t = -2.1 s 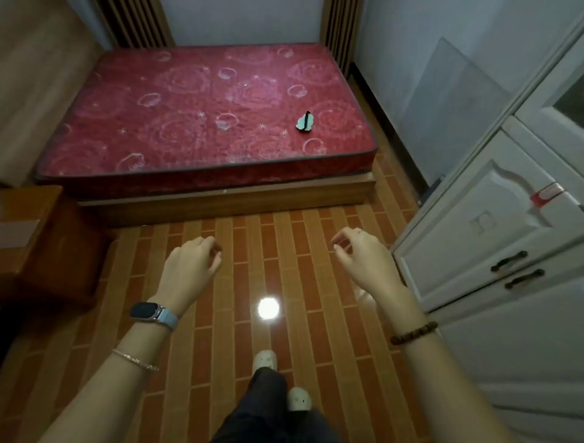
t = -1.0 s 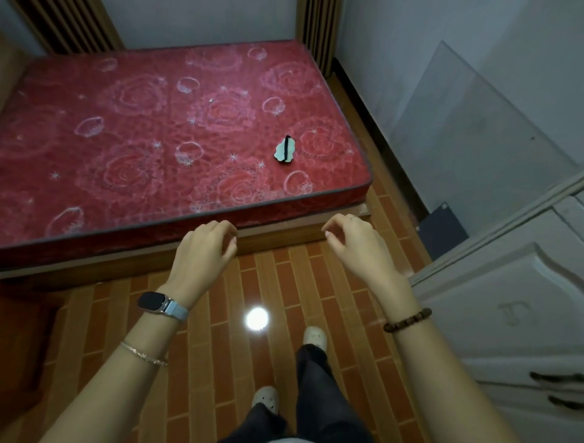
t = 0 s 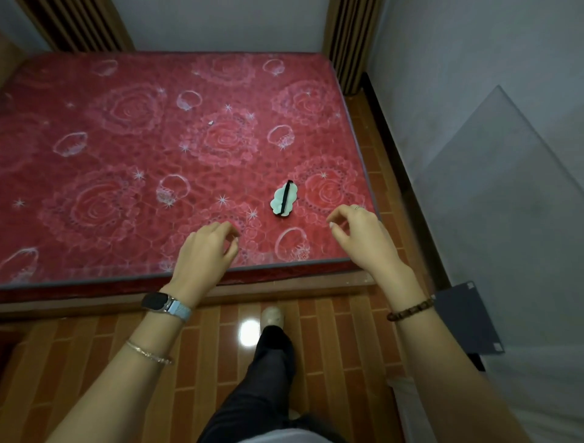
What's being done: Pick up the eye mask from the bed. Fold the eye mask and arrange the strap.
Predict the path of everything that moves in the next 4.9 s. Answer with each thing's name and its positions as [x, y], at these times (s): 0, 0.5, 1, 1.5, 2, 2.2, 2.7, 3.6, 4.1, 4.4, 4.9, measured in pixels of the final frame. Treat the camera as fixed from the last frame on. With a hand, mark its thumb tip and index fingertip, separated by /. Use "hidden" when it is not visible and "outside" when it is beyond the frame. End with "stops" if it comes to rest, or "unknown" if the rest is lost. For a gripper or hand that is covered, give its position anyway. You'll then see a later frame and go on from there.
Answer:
mint green eye mask with black strap: [284, 199] [284, 199] [284, 199] [284, 199] [286, 200] [285, 197] [284, 153] [274, 122] [273, 106] [277, 103] [273, 97]
left hand: [234, 240]/[235, 237] [260, 169]/[261, 169] [275, 178]/[275, 178] [280, 202]/[275, 198] [281, 213]/[275, 201] [277, 207]/[274, 196] [264, 157]/[263, 151] [242, 116]/[243, 116] [250, 105]/[254, 103] [262, 100]/[274, 102] [263, 97]/[270, 99]
right hand: [331, 223]/[328, 222] [327, 155]/[324, 156] [322, 162]/[320, 160] [299, 190]/[303, 185] [290, 185]/[294, 183] [290, 185]/[290, 184] [301, 144]/[300, 138] [308, 116]/[313, 115] [295, 102]/[292, 93] [295, 80]/[290, 76] [281, 83]/[276, 78]

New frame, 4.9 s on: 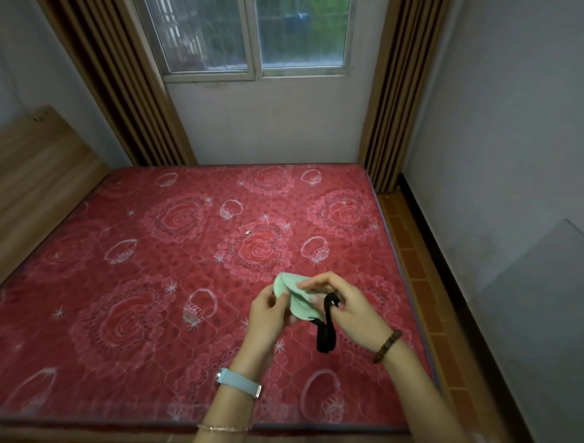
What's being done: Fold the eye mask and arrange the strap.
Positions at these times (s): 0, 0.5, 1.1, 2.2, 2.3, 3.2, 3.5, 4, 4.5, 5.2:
mint green eye mask with black strap: [299, 296] [300, 296] [294, 277] [246, 271] [244, 271] [254, 262] [254, 265] [247, 267] [255, 262] [258, 268]
left hand: [288, 291]/[296, 288] [304, 291]/[304, 289] [290, 291]/[279, 276] [259, 271]/[239, 264] [256, 271]/[236, 264] [269, 266]/[252, 252] [271, 273]/[256, 255] [264, 271]/[243, 257] [271, 268]/[253, 252] [268, 276]/[262, 262]
right hand: [307, 295]/[303, 288] [316, 324]/[308, 289] [318, 301]/[328, 291] [336, 299]/[329, 293] [333, 297]/[325, 288] [311, 312]/[316, 299] [317, 316]/[311, 307] [336, 300]/[326, 291] [334, 307]/[338, 302] [336, 285]/[331, 281]

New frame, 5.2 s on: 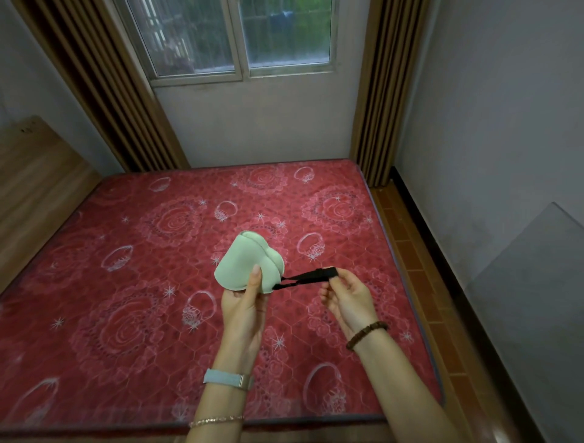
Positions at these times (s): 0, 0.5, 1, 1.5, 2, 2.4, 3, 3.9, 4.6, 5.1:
mint green eye mask with black strap: [250, 264] [255, 272] [255, 268] [260, 260] [266, 264] [290, 276] [303, 286] [294, 307] [287, 305] [290, 300]
left hand: [259, 270]/[253, 257] [265, 279]/[260, 265] [268, 276]/[257, 263] [270, 263]/[249, 251] [277, 267]/[253, 253] [299, 281]/[280, 262] [303, 295]/[295, 280] [287, 298]/[295, 293] [278, 295]/[291, 300] [278, 284]/[294, 286]
right hand: [328, 276]/[322, 272] [327, 262]/[312, 263] [323, 263]/[317, 254] [302, 273]/[289, 270] [304, 280]/[303, 261] [302, 283]/[311, 260] [302, 285]/[311, 274] [312, 296]/[313, 298] [319, 287]/[302, 272] [297, 295]/[296, 284]

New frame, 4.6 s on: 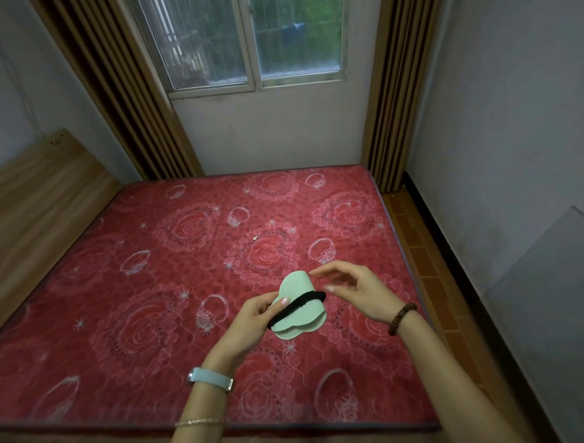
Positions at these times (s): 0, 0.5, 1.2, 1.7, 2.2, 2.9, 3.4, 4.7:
mint green eye mask with black strap: [297, 306] [301, 301] [298, 292] [298, 296] [295, 289] [292, 286] [303, 299] [296, 292]
left hand: [288, 297]/[301, 302] [289, 286]/[304, 288] [297, 293]/[297, 275] [291, 295]/[293, 285] [285, 291]/[280, 293] [279, 285]/[280, 287] [292, 295]/[292, 292] [289, 297]/[285, 292]
right hand: [329, 289]/[312, 275] [307, 296]/[306, 286] [309, 278]/[313, 278] [314, 282]/[305, 284] [299, 308]/[300, 303] [294, 301]/[308, 298] [297, 281]/[294, 272] [323, 265]/[324, 268]

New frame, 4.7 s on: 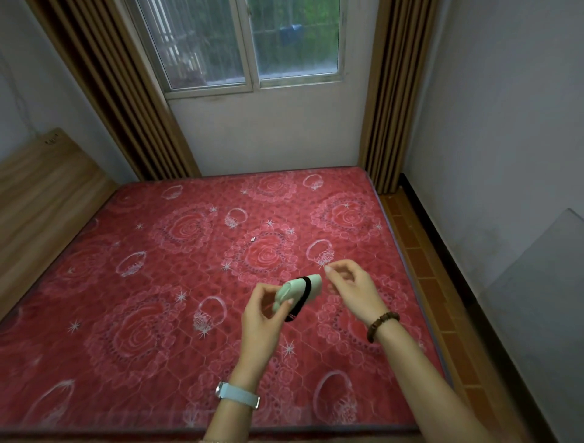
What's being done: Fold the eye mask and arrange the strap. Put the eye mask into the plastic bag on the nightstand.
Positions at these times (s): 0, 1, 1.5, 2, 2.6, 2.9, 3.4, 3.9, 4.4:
mint green eye mask with black strap: [297, 294] [311, 313] [254, 363] outside outside outside outside outside outside
left hand: [291, 300]/[287, 295] [297, 312]/[299, 304] [246, 376]/[245, 369] outside outside outside outside outside outside
right hand: [325, 267]/[325, 270] [313, 302]/[313, 292] [260, 350]/[260, 339] outside outside outside outside outside outside

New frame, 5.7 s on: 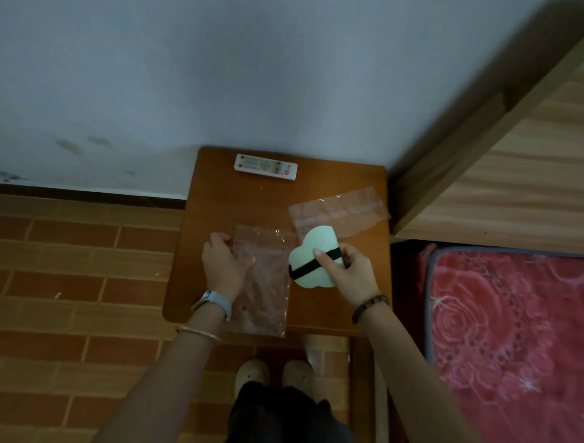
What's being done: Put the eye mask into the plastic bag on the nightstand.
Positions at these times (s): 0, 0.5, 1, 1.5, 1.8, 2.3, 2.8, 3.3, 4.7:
mint green eye mask with black strap: [316, 258] [327, 247] hidden hidden hidden hidden hidden hidden hidden
clear plastic bag: [260, 280] [259, 251] hidden hidden hidden hidden hidden hidden hidden
left hand: [255, 260]/[229, 240] [250, 229]/[248, 232] unknown
right hand: [316, 251]/[323, 250] [321, 255]/[332, 231] unknown

